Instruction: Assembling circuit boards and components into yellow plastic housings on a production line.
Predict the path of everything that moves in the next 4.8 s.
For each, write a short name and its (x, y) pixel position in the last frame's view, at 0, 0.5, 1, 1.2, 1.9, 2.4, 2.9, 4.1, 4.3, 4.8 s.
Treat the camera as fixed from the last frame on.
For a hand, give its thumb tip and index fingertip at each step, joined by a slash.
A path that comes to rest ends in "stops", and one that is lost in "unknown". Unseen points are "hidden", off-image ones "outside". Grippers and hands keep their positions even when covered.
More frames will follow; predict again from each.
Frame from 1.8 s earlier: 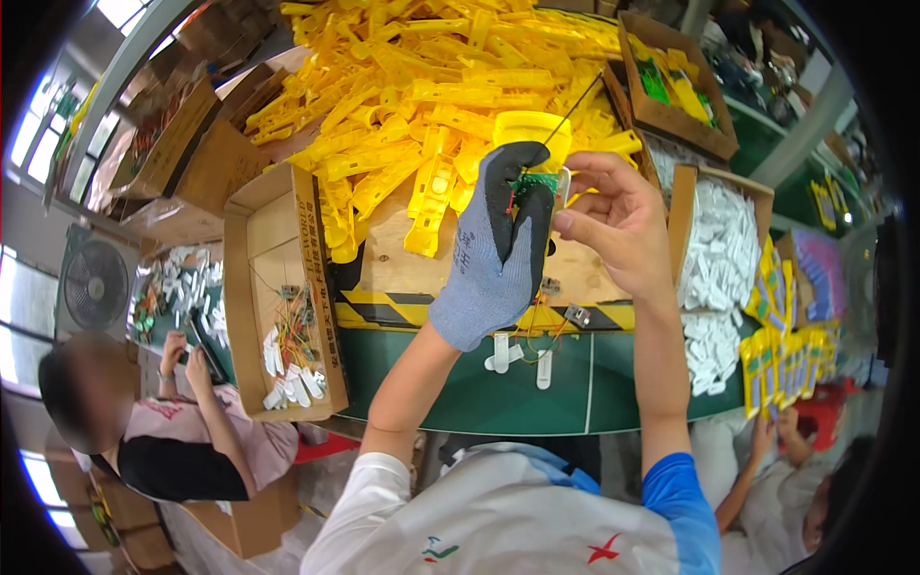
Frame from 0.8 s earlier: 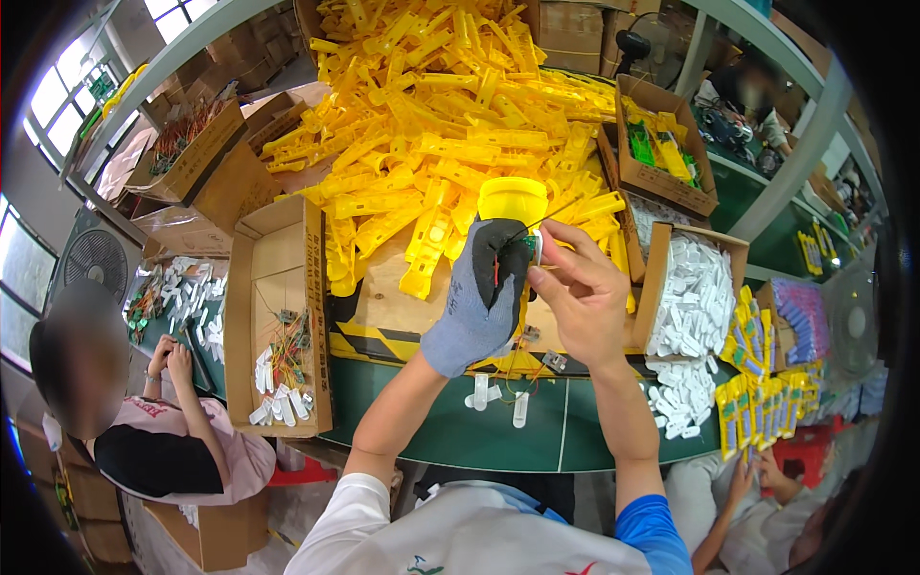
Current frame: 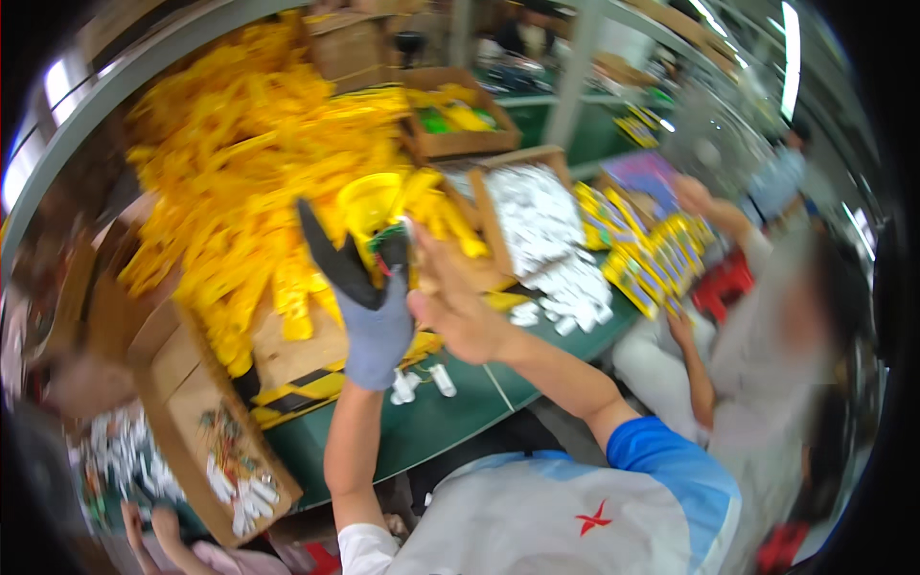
yellow plastic housing: (378, 227) (597, 290) (601, 278) stops
yellow plastic housing: (292, 299) (292, 299) (336, 302) (343, 304) (296, 239) (329, 202) (322, 218) (351, 276) (359, 280) (339, 276)
green circuit board with wires: (387, 237) (595, 282) (600, 269) stops
green circuit board with wires: (444, 325) (444, 325) (444, 325) (444, 325) (446, 326) (448, 263) (469, 157) (551, 167) (554, 168) (467, 160)
left hand: (401, 261)/(360, 218) (419, 277)/(405, 226) (333, 254)/(312, 250) (345, 289)/(318, 291) (276, 269)/(263, 245) (324, 217)/(315, 195) (377, 227)/(351, 202) (413, 249)/(371, 232) (422, 257)/(384, 235) (402, 250)/(367, 232)
right hand: (415, 302)/(417, 228) (598, 319)/(613, 292) (603, 302)/(623, 276) (607, 303)/(627, 281) (459, 340)/(451, 316) (454, 290)/(447, 247) (474, 171)/(460, 156) (541, 176)/(540, 163) (541, 179)/(545, 161) (427, 190)/(470, 143)

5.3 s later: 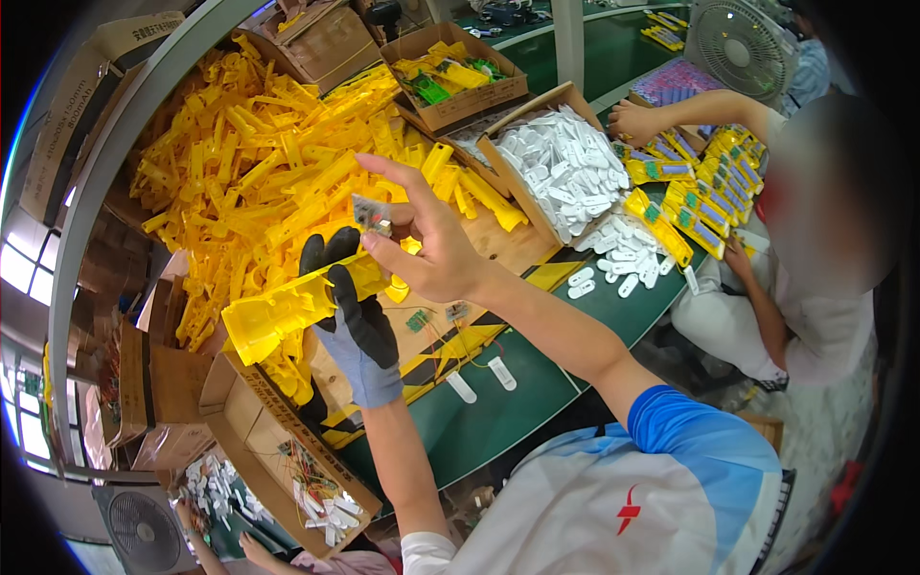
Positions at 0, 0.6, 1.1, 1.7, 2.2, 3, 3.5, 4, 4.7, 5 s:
yellow plastic housing: (306, 300) (312, 285) (328, 254) (320, 265) (309, 269) (318, 265) (278, 384) (325, 278) (347, 271) (353, 274)
green circuit board with wires: (372, 214) (361, 231) (386, 219) (403, 292) (391, 264) (366, 236) (360, 230) (349, 236) (349, 253) (351, 256)
left hand: (329, 273)/(315, 244) (354, 268)/(339, 238) (352, 261)/(336, 247) (342, 276)/(317, 254) (327, 276)/(313, 259) (342, 270)/(313, 242) (294, 331)/(270, 329) (309, 269)/(317, 252) (328, 260)/(330, 240) (329, 266)/(334, 246)
right hand: (372, 246)/(366, 162) (368, 230)/(358, 206) (372, 244)/(368, 216) (391, 309)/(393, 291) (362, 294)/(383, 269) (374, 249)/(359, 227) (362, 231)/(361, 216) (363, 226)/(359, 216) (360, 250)/(355, 242) (365, 249)/(361, 242)

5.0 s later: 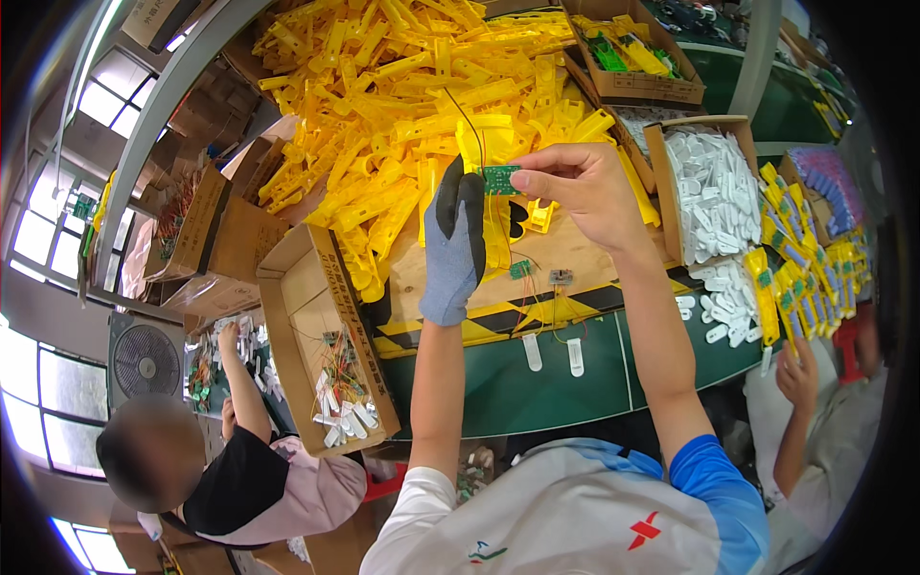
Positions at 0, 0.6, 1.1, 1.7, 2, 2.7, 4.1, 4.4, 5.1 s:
yellow plastic housing: (490, 198) (500, 202) (502, 199) (484, 200) (494, 201) (513, 215) (475, 219) (503, 207) (490, 202)
green circuit board with wires: (500, 180) (506, 179) (504, 177) (480, 176) (487, 178) (513, 180) (462, 194) (497, 185) (493, 185)
small white plastic switch: hidden hidden hidden (673, 304) (673, 304) (679, 307) (557, 162) (536, 164) (503, 174)
left hand: (471, 180)/(479, 163) (467, 175)/(499, 173) (487, 180)/(505, 173) (464, 179)/(483, 173) (493, 175)/(503, 176) (502, 172)/(518, 178) (479, 213)/(481, 198) (484, 196)/(458, 168) (490, 198)/(473, 166)
right hand: (519, 179)/(514, 170) (524, 175)/(518, 166) (516, 174)/(515, 167) (503, 182)/(512, 191) (510, 184)/(519, 196) (679, 310)/(681, 301) (505, 194)/(508, 186) (519, 176)/(516, 150) (510, 198)/(504, 156)

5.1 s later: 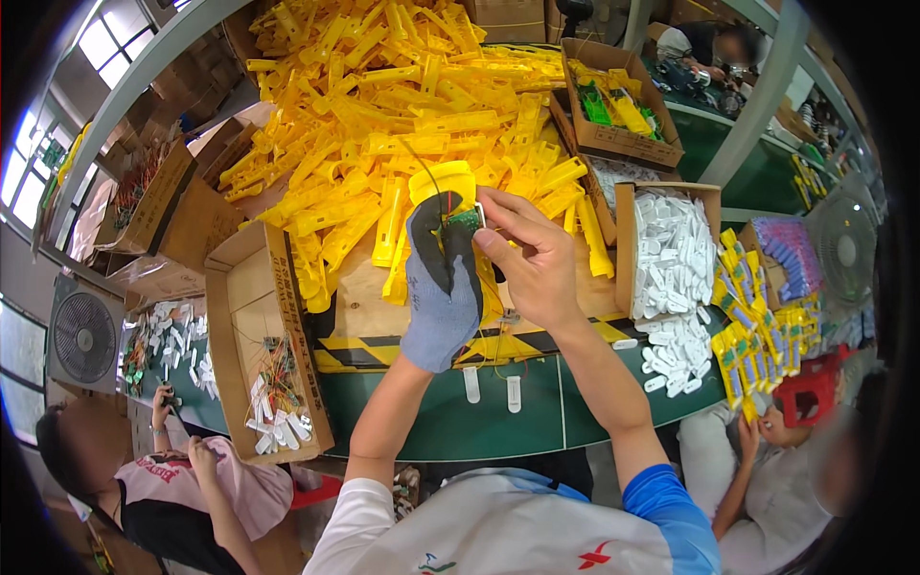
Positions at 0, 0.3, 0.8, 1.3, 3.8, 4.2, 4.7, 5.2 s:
yellow plastic housing: (457, 237) (459, 235) (460, 211) (468, 228) (730, 332) (709, 336) stops
green circuit board with wires: (463, 221) (468, 216) (483, 199) (505, 204) hidden (711, 319) stops
small white plastic switch: (480, 217) (478, 219) (472, 206) (466, 237) hidden hidden hidden hidden
left hand: (458, 234)/(446, 198) (460, 233)/(456, 210) (465, 223)/(460, 200) (461, 242)/(455, 208) outside/(568, 565) outside/(560, 561) (509, 389)/(508, 346) (385, 261)/(377, 245)
right hand: (478, 237)/(479, 194) (482, 237)/(475, 200) (483, 230)/(479, 195) (487, 255)/(477, 209) (720, 340)/(742, 331) (610, 372)/(616, 357) (522, 399)/(527, 377) (532, 411)/(530, 397)

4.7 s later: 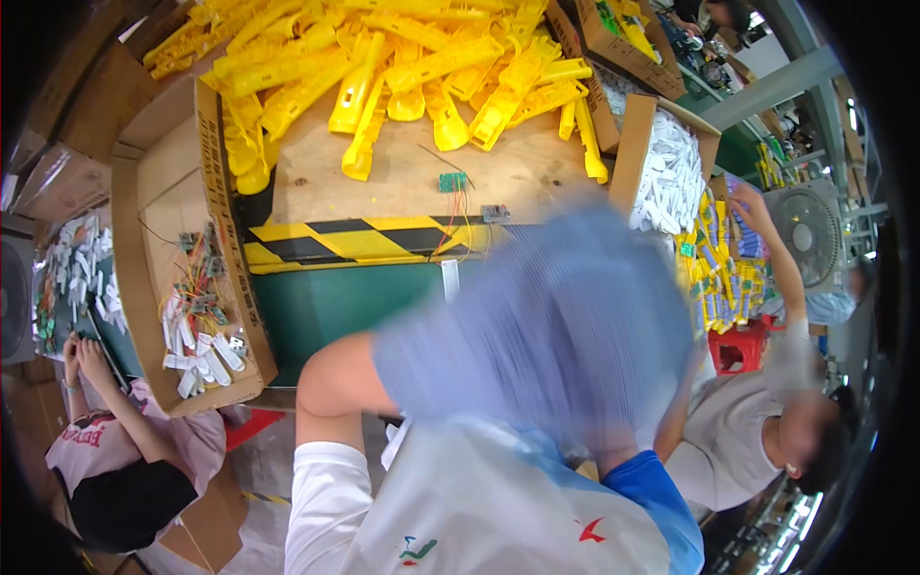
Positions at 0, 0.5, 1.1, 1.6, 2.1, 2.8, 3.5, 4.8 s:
yellow plastic housing: (365, 132) (347, 141) (362, 118) (407, 91) (439, 80) (480, 91) (484, 94) (524, 101)
green circuit board with wires: (494, 213) (494, 213) (495, 246) (494, 256) (499, 254) (568, 94) (588, 88) (555, 72)
left hand: (586, 284)/(606, 224) (340, 131)/(330, 114) (345, 107)/(352, 85) (413, 78)/(408, 47) (465, 85)/(456, 50) (504, 108)/(505, 81) (517, 76)/(503, 74) (532, 72)/(512, 52)
right hand: (502, 307)/(508, 280) (515, 321)/(510, 305) (499, 242)/(511, 237) (492, 255)/(498, 249) (502, 250)/(502, 237) (571, 107)/(547, 95) (581, 113)/(573, 100) (555, 87)/(544, 99)

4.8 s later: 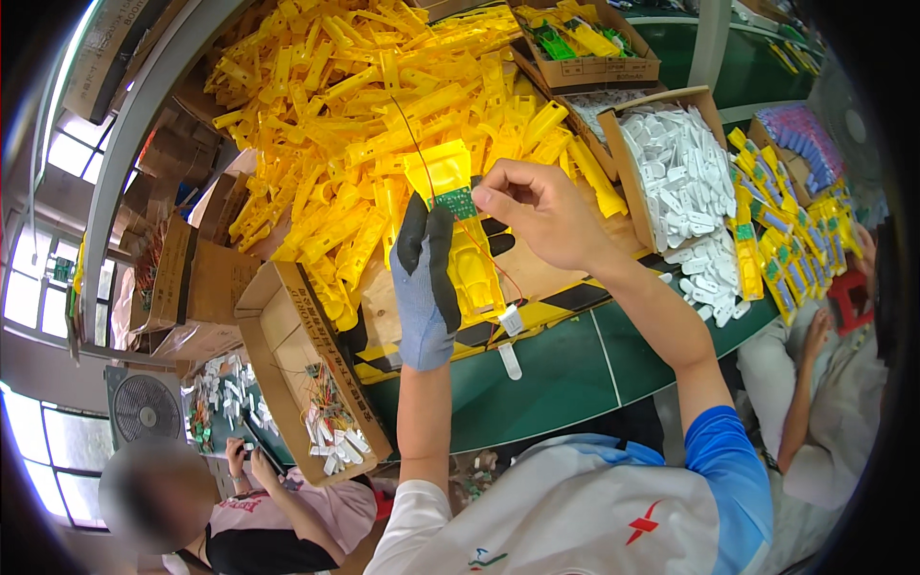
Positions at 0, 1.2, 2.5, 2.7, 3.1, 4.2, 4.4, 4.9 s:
yellow plastic housing: (459, 230) (530, 255) (463, 236) (462, 232) (461, 226) (446, 224) (445, 225) (455, 220)
green circuit board with wires: (456, 204) (532, 235) (464, 217) (464, 213) (468, 216) (460, 212) (462, 214) (467, 220)
small white plastic switch: hidden (701, 313) (509, 219) (505, 223) (493, 205) (469, 209) (471, 208) (479, 213)
left hand: (445, 212)/(441, 187) (530, 229)/(542, 225) (449, 210)/(462, 195) (441, 202)/(466, 198) (456, 210)/(436, 184) (452, 220)/(441, 202) (457, 225)/(445, 207) (474, 240)/(437, 201)
right hand: (476, 203)/(483, 210) (708, 323)/(712, 310) (516, 213)/(506, 186) (511, 220)/(499, 192) (498, 219)/(483, 177) (477, 235)/(461, 195) (478, 236)/(462, 195) (507, 257)/(489, 210)

